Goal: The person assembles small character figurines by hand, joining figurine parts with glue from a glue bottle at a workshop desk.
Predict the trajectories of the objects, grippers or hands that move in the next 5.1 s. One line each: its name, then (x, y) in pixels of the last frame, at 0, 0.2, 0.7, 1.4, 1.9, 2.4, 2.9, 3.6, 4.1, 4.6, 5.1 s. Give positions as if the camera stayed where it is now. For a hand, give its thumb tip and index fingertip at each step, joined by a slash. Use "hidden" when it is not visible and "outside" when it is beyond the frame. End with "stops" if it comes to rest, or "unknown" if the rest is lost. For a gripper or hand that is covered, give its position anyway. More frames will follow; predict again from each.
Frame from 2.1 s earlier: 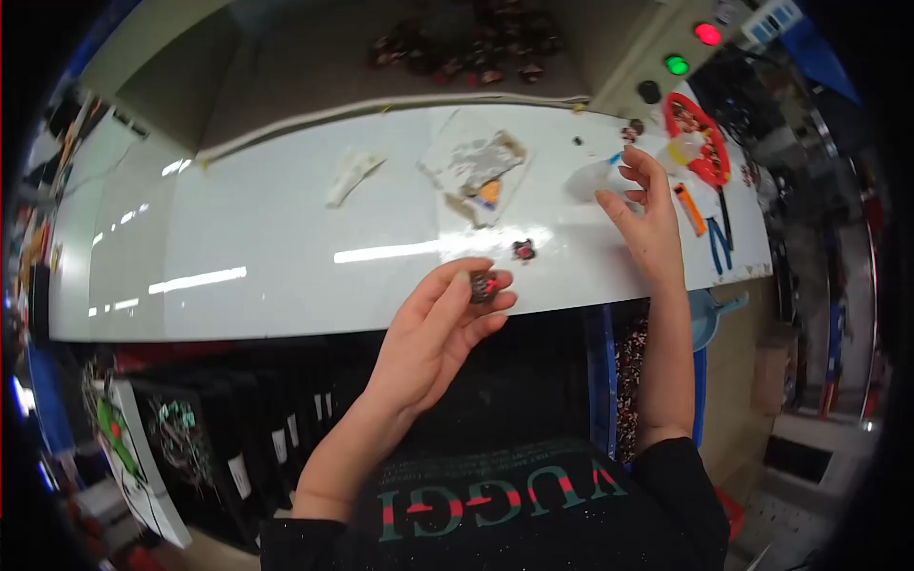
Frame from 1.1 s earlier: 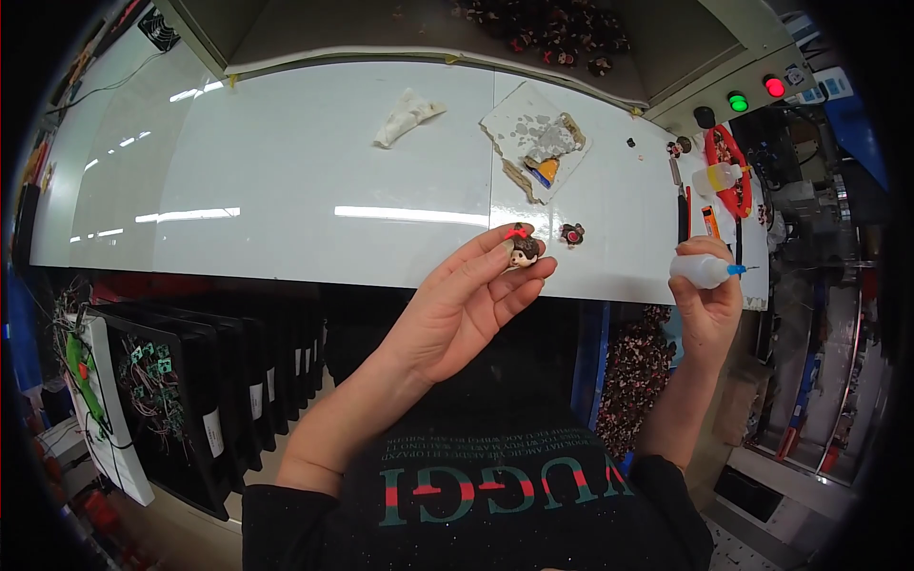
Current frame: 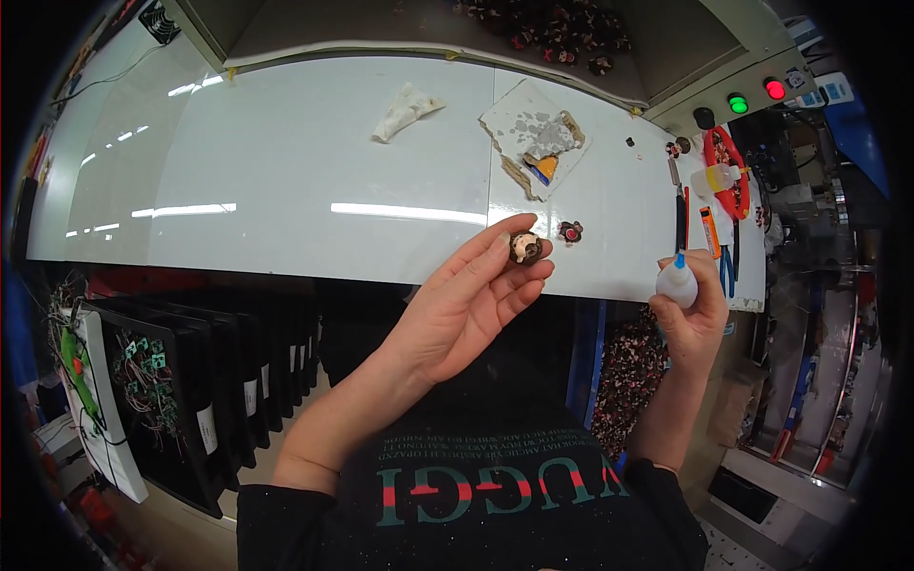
clear glue bottle with blue needle tip: (677, 283) (677, 285) (647, 286) (650, 193) (663, 194) (663, 203) (641, 205) (641, 205) (641, 205) (641, 205) (681, 261)
brown figurine head with red bow: (524, 248) (526, 247) (504, 250) (585, 225) (653, 186) (692, 94) hidden hidden hidden hidden hidden
brown figurine head with red bow: hidden hidden hidden hidden hidden hidden hidden (764, 161) (637, 287) (560, 263) (534, 247)
left hand: (499, 239)/(528, 220) (495, 240)/(529, 220) (474, 245)/(502, 227) (587, 246)/(593, 200) (656, 203)/(660, 172) (699, 109)/(695, 92) (701, 110)/(715, 86) (553, 217)/(571, 181) (626, 287)/(625, 254) (540, 255)/(564, 240) (515, 241)/(538, 221)
right hand: (642, 300)/(668, 266) (645, 307)/(670, 269) (623, 316)/(636, 270) (657, 195)/(664, 177) (687, 195)/(691, 180) (714, 201)/(720, 187) (805, 245)/(802, 233) (758, 158)/(765, 161) (634, 305)/(653, 273) (650, 229)/(677, 200) (659, 259)/(673, 234)

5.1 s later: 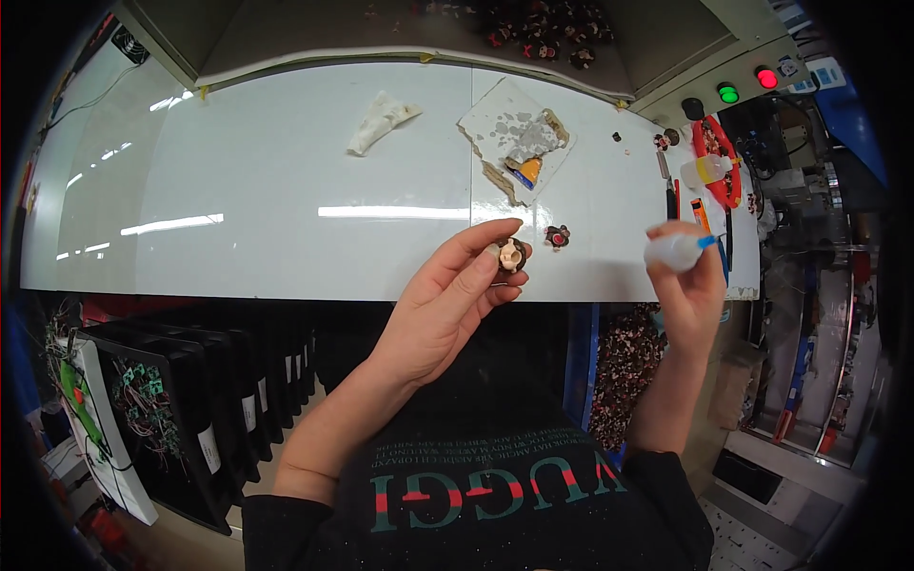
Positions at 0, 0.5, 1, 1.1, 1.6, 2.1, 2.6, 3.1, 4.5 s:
clear glue bottle with blue needle tip: (674, 253) (621, 291) (608, 287) (608, 288) (611, 292) (615, 295) (616, 294) (617, 293) (722, 202)
brown figurine head with red bow: (510, 256) (502, 256) (496, 258) (496, 259) (501, 259) (503, 260) (501, 263) (499, 270) (527, 225)
left hand: (488, 252)/(515, 226) (472, 244)/(512, 232) (466, 242)/(509, 236) (466, 244)/(508, 234) (475, 247)/(509, 226) (480, 250)/(511, 226) (477, 254)/(506, 232) (465, 250)/(517, 254) (510, 222)/(528, 195)
right hand: (648, 261)/(664, 234) (585, 316)/(622, 279) (566, 309)/(606, 274) (563, 311)/(603, 276) unknown

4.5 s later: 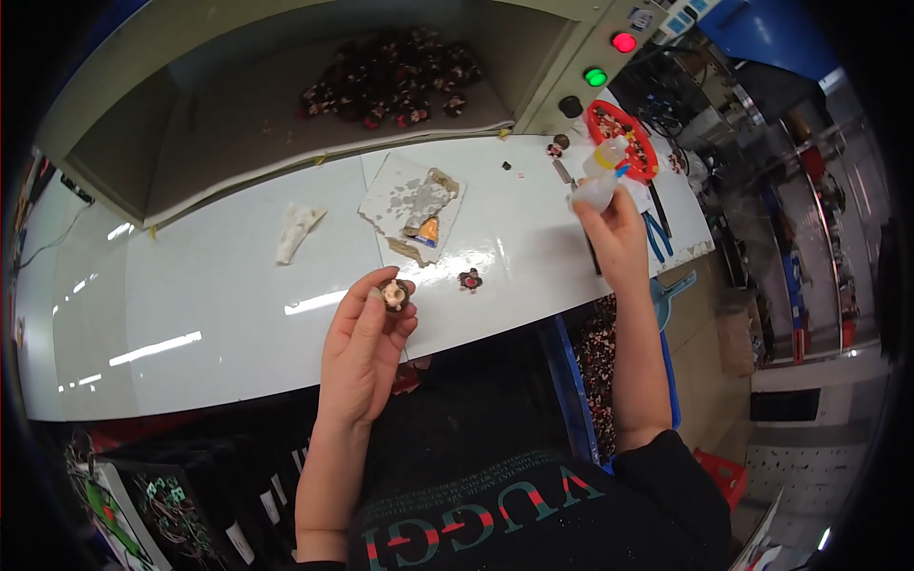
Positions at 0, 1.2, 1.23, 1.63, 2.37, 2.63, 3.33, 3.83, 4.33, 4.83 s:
clear glue bottle with blue needle tip: (597, 191) (550, 171) stops
brown figurine head with red bow: (394, 294) (372, 300) (371, 301) (355, 304) (357, 314) (360, 316) (383, 336) (382, 333) (410, 323) (453, 310)
brown figurine body with red bib: (470, 280) (469, 287) (465, 289) (450, 286) (442, 287) (444, 290) (457, 312) (452, 315) (461, 325) (462, 329)
left hand: (376, 298)/(392, 270) (345, 305)/(363, 271) (344, 306)/(363, 272) (332, 307)/(355, 277) (337, 316)/(360, 290) (350, 327)/(359, 294) (377, 345)/(385, 313) (377, 342)/(390, 319) (400, 333)/(412, 302) (440, 315)/(430, 265)
right hand: (577, 205)/(579, 188) (439, 310)/(443, 285) (433, 312)/(436, 287) (396, 317)/(391, 282) (385, 325)/(373, 284) (388, 330)/(372, 291) (415, 348)/(399, 323) (417, 344)/(394, 337) (428, 355)/(431, 322) (443, 352)/(437, 285)

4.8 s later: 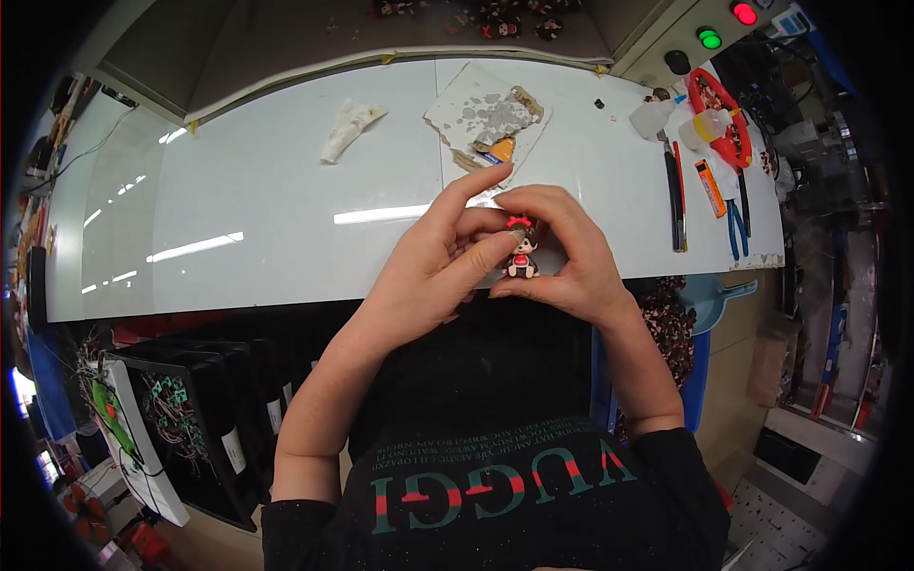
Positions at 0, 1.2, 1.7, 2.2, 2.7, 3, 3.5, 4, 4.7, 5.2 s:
brown figurine head with red bow: (521, 238) (519, 239) (501, 243) (505, 241) (503, 240) (505, 239) (507, 229) (496, 225) (491, 231) (475, 222)
brown figurine body with red bib: (521, 266) (517, 263) (510, 267) (517, 263) (515, 261) (516, 260) (523, 251) (514, 244) (512, 244) (507, 240)
left hand: (504, 241)/(502, 176) (521, 287)/(492, 183) (471, 234)/(483, 183) (480, 235)/(506, 188) (480, 236)/(502, 188) (483, 236)/(503, 189) (486, 237)/(497, 187) (491, 248)/(497, 192) (495, 250)/(494, 200) (479, 244)/(476, 198)
right hand: (497, 289)/(508, 202) (488, 278)/(499, 216) (478, 302)/(482, 210) (487, 299)/(493, 211) (489, 295)/(491, 210) (493, 289)/(492, 210) (503, 282)/(526, 215) (496, 271)/(517, 216) (498, 262)/(513, 219) (491, 249)/(490, 210)

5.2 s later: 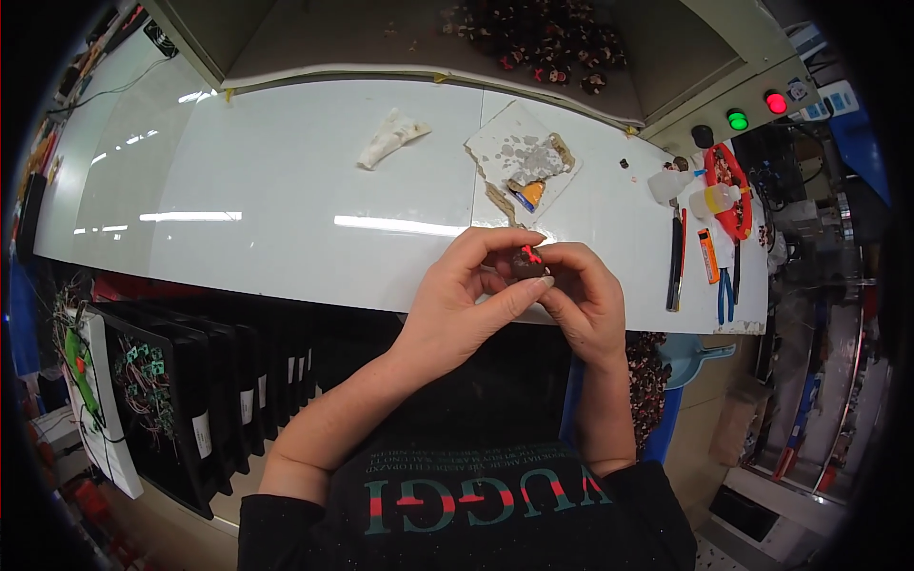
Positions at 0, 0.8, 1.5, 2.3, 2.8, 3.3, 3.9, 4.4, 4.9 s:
brown figurine head with red bow: (527, 264) (538, 252) (552, 272) (547, 289) (537, 278) (564, 260) (568, 266) (575, 272) (592, 273)
brown figurine body with red bib: (554, 286) (548, 280) (565, 290) (551, 307) (539, 297) (565, 278) (567, 283) (574, 288) (592, 293)
left hand: (535, 286)/(534, 244) (530, 274)/(537, 227) (544, 274)/(556, 248) (535, 286)/(550, 272) (528, 274)/(540, 276) (556, 252)/(555, 261) (561, 256)/(564, 263) (567, 263)/(567, 268) (586, 266)/(594, 254)
right hand: (532, 290)/(539, 255) (553, 280)/(541, 267) (582, 281)/(560, 283) (575, 293)/(551, 303) (555, 298)/(556, 278) (580, 265)/(578, 257) (581, 283)/(581, 263) (585, 282)/(587, 268) (667, 265)/(667, 257)

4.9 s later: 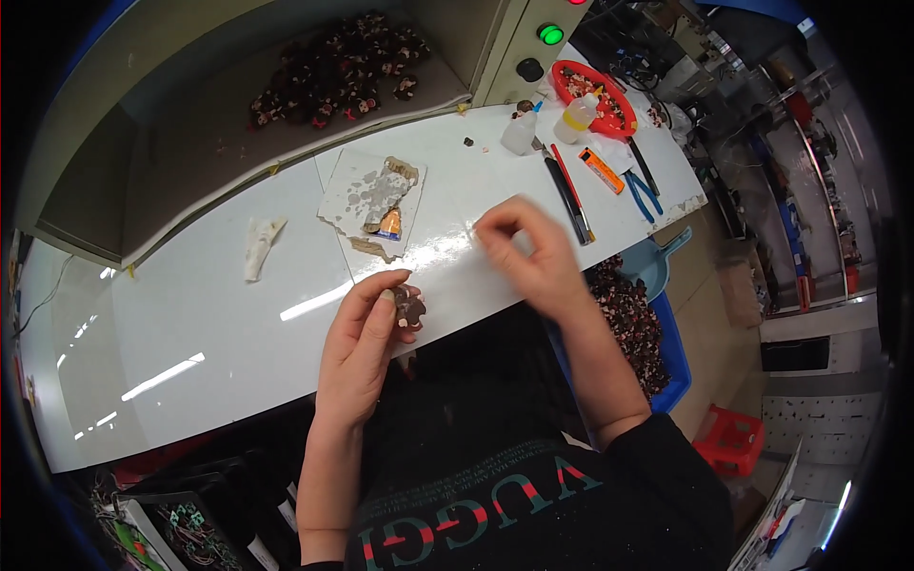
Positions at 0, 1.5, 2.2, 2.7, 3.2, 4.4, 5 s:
brown figurine head with red bow: (401, 297) hidden hidden hidden hidden hidden (240, 366)
brown figurine body with red bib: (411, 313) (313, 365) (292, 356) (276, 349) hidden hidden (248, 365)
left hand: (385, 297)/(402, 277) (285, 345)/(318, 327) (267, 350)/(308, 326) (255, 346)/(294, 318) (236, 350)/(265, 310) (201, 345)/(232, 311) (219, 342)/(257, 315)
right hand: (486, 241)/(486, 232) (322, 375)/(318, 363) (290, 373)/(291, 359) (275, 361)/(289, 348) (254, 338)/(267, 332) (225, 337)/(264, 336) (221, 360)/(257, 359)

